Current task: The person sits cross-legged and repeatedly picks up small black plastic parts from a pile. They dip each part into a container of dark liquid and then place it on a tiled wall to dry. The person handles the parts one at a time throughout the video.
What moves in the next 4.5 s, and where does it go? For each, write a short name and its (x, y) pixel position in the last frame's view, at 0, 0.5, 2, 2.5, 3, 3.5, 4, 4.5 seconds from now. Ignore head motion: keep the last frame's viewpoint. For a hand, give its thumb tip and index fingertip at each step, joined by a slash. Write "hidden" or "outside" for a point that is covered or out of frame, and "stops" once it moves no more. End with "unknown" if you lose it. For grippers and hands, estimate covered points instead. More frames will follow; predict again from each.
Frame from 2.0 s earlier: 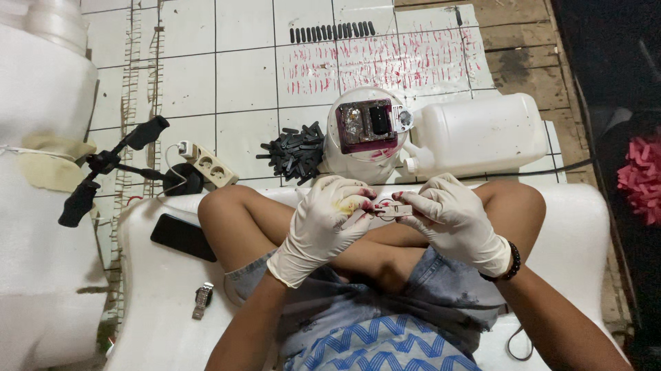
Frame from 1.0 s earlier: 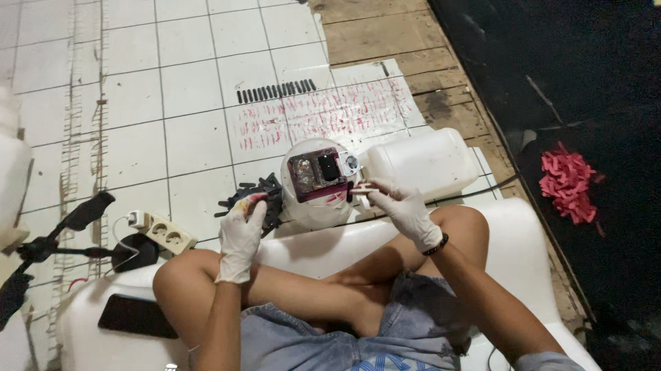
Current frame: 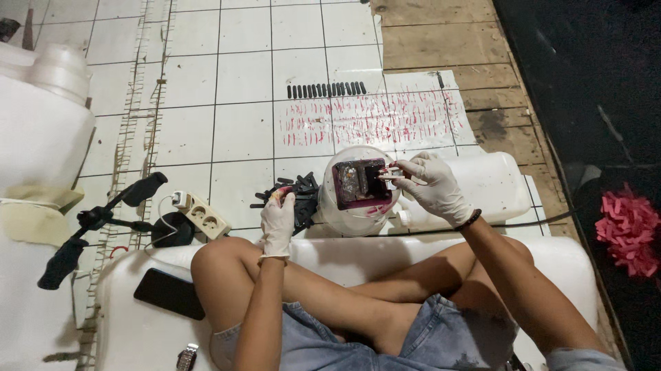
white clothespin: (391, 173) (393, 172) (400, 159) (412, 127) (386, 92) (377, 85) stops
small black plastic part: (377, 179) (377, 180) (393, 168) (401, 130) (378, 94) (371, 89) stops
right hand: (392, 181)/(393, 164) (388, 178)/(391, 168) (399, 163)/(409, 163) (409, 126)/(414, 134) (383, 88)/(388, 95) (375, 83)/(389, 85) (373, 84)/(383, 86) (373, 84)/(381, 86)

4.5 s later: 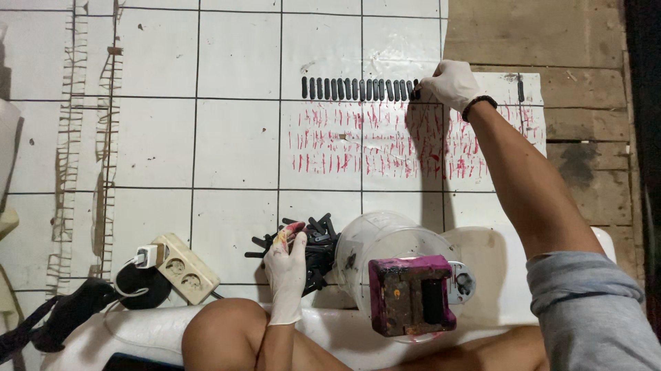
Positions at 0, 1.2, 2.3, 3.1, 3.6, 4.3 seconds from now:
white clothespin: (426, 86) (508, 208) (466, 312) (482, 336) outside outside
small black plastic part: hidden hidden hidden (327, 276) outside outside
left hand: (300, 236)/(302, 227) (297, 233)/(297, 225) (315, 241)/(315, 229) (320, 290)/(320, 285) outside outside
right hand: (424, 81)/(435, 85) (504, 218)/(514, 188) (482, 317)/(474, 296) (499, 342)/(489, 317) outside outside

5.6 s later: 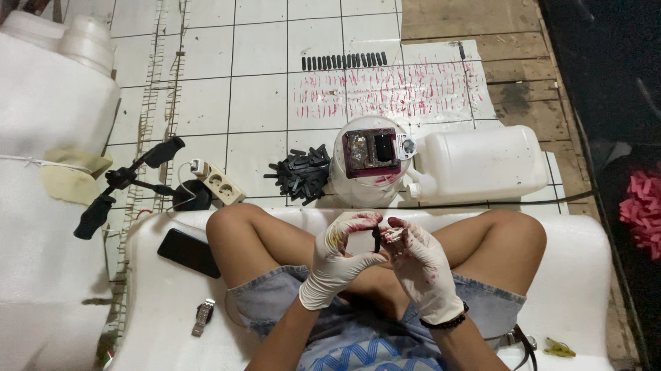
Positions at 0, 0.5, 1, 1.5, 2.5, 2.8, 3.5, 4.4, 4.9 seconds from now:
white clothespin: (393, 235) (392, 237) (393, 230) (390, 233) (394, 137) (400, 135) (399, 133) (393, 133) (411, 142)
small black plastic part: (377, 239) (376, 240) (372, 230) (372, 230) (380, 141) (385, 143) (384, 143) (393, 144) (398, 145)
left hand: (387, 258)/(371, 224) (389, 260)/(373, 226) (378, 241)/(374, 223) (384, 234)/(380, 226) (297, 152)/(299, 147) (300, 152)/(299, 146) (305, 151)/(305, 145) (308, 152)/(309, 146) (315, 162)/(318, 157)
right hand: (407, 235)/(392, 221) (405, 237)/(388, 222) (402, 235)/(397, 214) (395, 240)/(392, 224) (395, 143)/(398, 127) (400, 140)/(402, 125) (400, 136)/(403, 126) (386, 126)/(393, 110) (415, 142)/(413, 135)

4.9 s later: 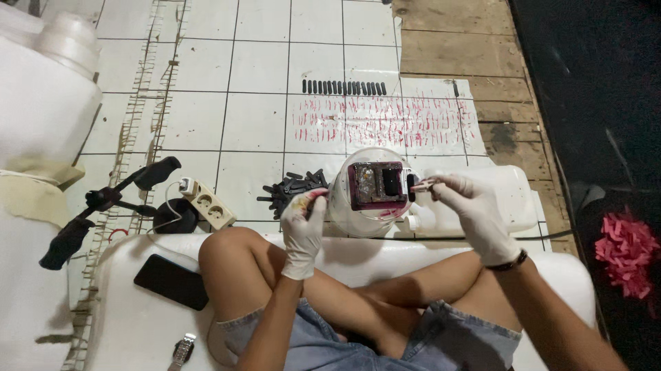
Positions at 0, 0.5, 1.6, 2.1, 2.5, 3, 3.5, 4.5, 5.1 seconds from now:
white clothespin: (424, 185) (392, 254) (423, 282) (423, 287) (419, 285) (419, 198) (402, 181) (410, 179) (411, 176)
small black plastic part: (411, 188) (389, 244) (402, 285) (401, 286) (399, 283) (406, 196) (388, 183) (394, 185) (396, 184)
left hand: (323, 198)/(327, 193) (384, 261)/(375, 252) (407, 292)/(400, 284) (401, 292)/(399, 285) (398, 288)/(391, 278) (323, 204)/(322, 191) (303, 193)/(302, 187) stops
right hand: (429, 186)/(426, 179) (399, 269)/(384, 253) (427, 286)/(435, 275) (428, 287)/(429, 276) (422, 291)/(424, 270) (419, 202)/(422, 190) (403, 189)/(408, 172) (410, 183)/(413, 174) (415, 180)/(425, 172)

